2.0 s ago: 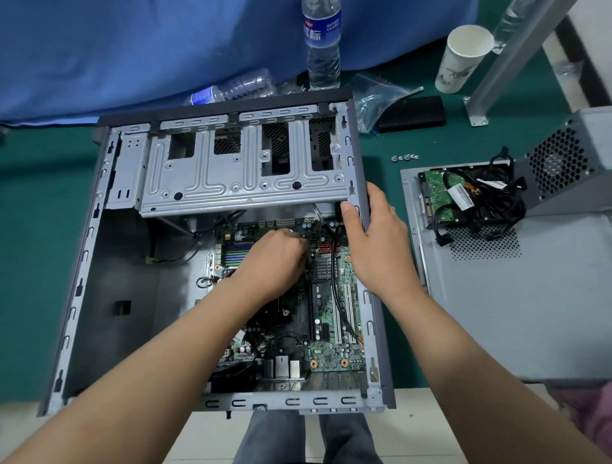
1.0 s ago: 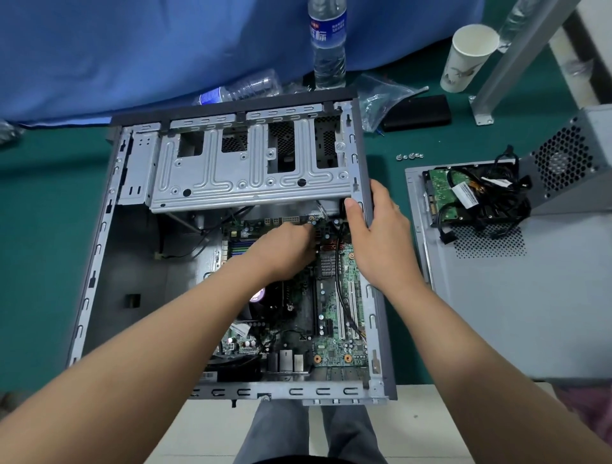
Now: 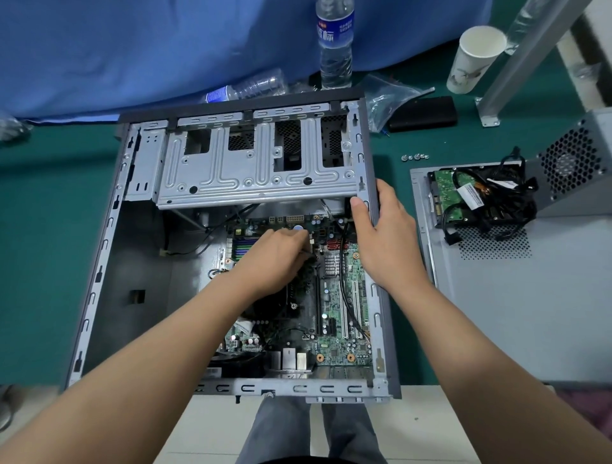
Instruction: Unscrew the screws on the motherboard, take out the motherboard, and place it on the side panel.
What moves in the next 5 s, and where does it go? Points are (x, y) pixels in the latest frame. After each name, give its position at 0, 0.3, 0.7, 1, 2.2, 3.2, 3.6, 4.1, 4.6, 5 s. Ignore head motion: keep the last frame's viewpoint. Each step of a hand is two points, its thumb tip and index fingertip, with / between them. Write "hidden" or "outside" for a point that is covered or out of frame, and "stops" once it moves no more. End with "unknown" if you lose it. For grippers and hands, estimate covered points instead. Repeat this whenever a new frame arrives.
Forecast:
left hand: (309, 248)/(304, 246) (316, 237)/(300, 242) (308, 244)/(308, 240) (322, 236)/(303, 239) (310, 238)/(305, 234) (314, 236)/(302, 232) (305, 233)/(295, 235) (313, 236)/(300, 234) (306, 241)/(303, 236) (304, 238)/(304, 238)

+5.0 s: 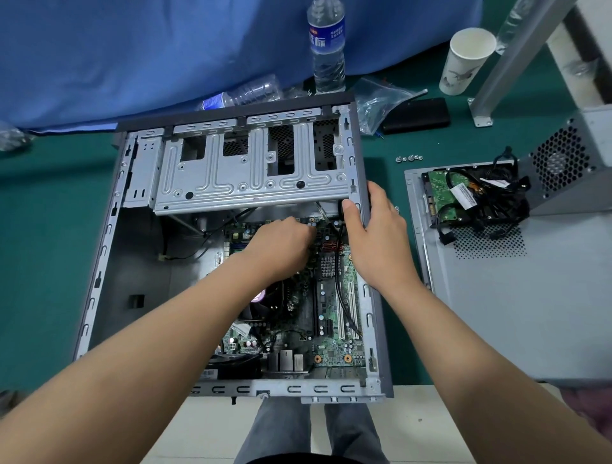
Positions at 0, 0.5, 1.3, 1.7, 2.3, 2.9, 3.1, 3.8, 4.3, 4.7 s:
small silver screwdriver: hidden hidden hidden hidden (309, 229) (318, 233) (315, 235) (318, 243) (311, 250) (329, 247)
small silver screw: hidden hidden hidden hidden (322, 219) (372, 202) (399, 228) (387, 215) hidden hidden
left hand: (299, 240)/(299, 241) (303, 243)/(297, 245) (301, 247)/(304, 251) (299, 242)/(303, 248) (305, 240)/(324, 225) (311, 243)/(327, 228) (307, 245)/(320, 229) (313, 251)/(311, 245) (325, 250)/(325, 251) (328, 249)/(330, 245)
right hand: (348, 197)/(363, 177) (348, 198)/(363, 177) (348, 197)/(361, 176) (348, 197)/(363, 176) (327, 215)/(325, 212) (370, 201)/(375, 198) (400, 227)/(400, 227) (396, 218)/(397, 208) (351, 195)/(360, 171) (352, 197)/(361, 171)

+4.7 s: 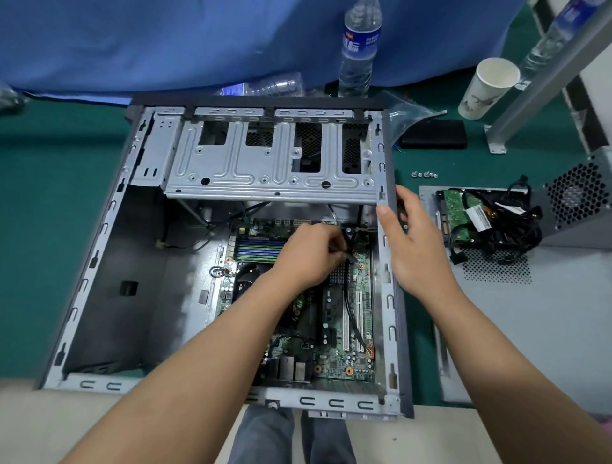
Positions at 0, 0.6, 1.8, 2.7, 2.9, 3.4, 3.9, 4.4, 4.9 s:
left hand: (342, 255)/(343, 250) (339, 253)/(349, 250) (352, 245)/(350, 241) (348, 252)/(356, 239) (347, 246)/(350, 244) (341, 252)/(349, 243) (346, 247)/(339, 242) (355, 249)/(349, 252) (350, 253)/(353, 243)

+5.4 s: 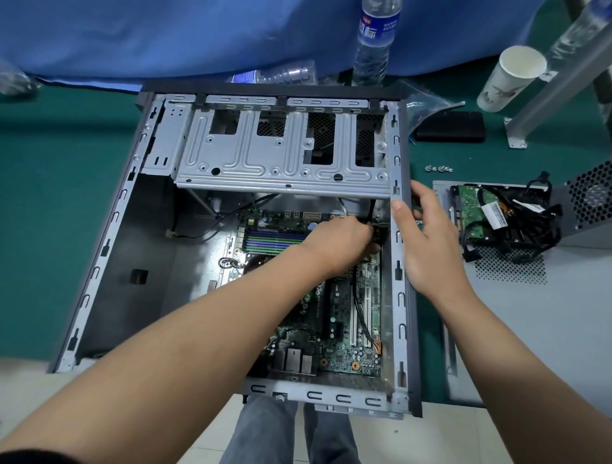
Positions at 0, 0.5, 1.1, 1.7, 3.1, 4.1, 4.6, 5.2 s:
left hand: (376, 241)/(359, 235) (372, 239)/(361, 237) (361, 243)/(365, 238) (363, 247)/(366, 242) (353, 245)/(364, 237) (366, 237)/(351, 238) (369, 237)/(355, 237) (362, 241)/(355, 240)

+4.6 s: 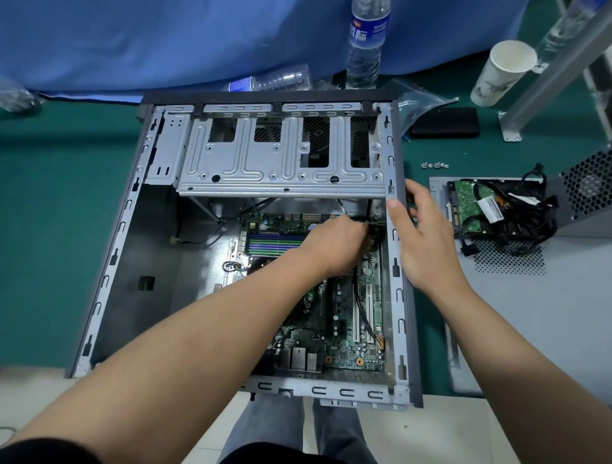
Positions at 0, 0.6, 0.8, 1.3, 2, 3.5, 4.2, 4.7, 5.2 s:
small silver screw: hidden hidden hidden hidden hidden (365, 232) (366, 223) (400, 200) (411, 236)
left hand: (367, 236)/(354, 236) (361, 240)/(355, 239) (364, 236)/(356, 238) (364, 235)/(363, 233) (357, 240)/(348, 243) (354, 237)/(363, 232) (354, 234)/(369, 224) (351, 230)/(361, 222) (344, 242)/(350, 236)
right hand: (390, 198)/(397, 176) (390, 198)/(397, 178) (390, 198)/(397, 178) (390, 198)/(397, 177) (390, 197)/(397, 176) (395, 198)/(409, 173) (367, 214)/(362, 213) (400, 200)/(398, 196) (417, 238)/(411, 235)

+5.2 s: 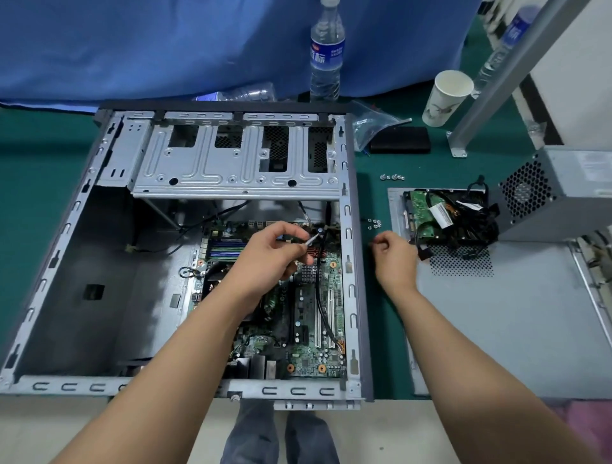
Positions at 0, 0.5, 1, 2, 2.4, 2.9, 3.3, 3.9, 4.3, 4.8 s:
small silver screwdriver: (311, 241) (304, 239) (266, 238) hidden hidden hidden hidden hidden hidden hidden
left hand: (303, 245)/(308, 238) (301, 251)/(299, 242) (279, 235)/(283, 234) (279, 219)/(282, 219) (277, 219)/(285, 216) (283, 212)/(281, 209) (278, 219)/(283, 215) (273, 223)/(278, 224) (281, 214)/(276, 209) (278, 216)/(277, 209)
right hand: (377, 244)/(372, 241) (374, 233)/(380, 228) (332, 197)/(355, 169) stops

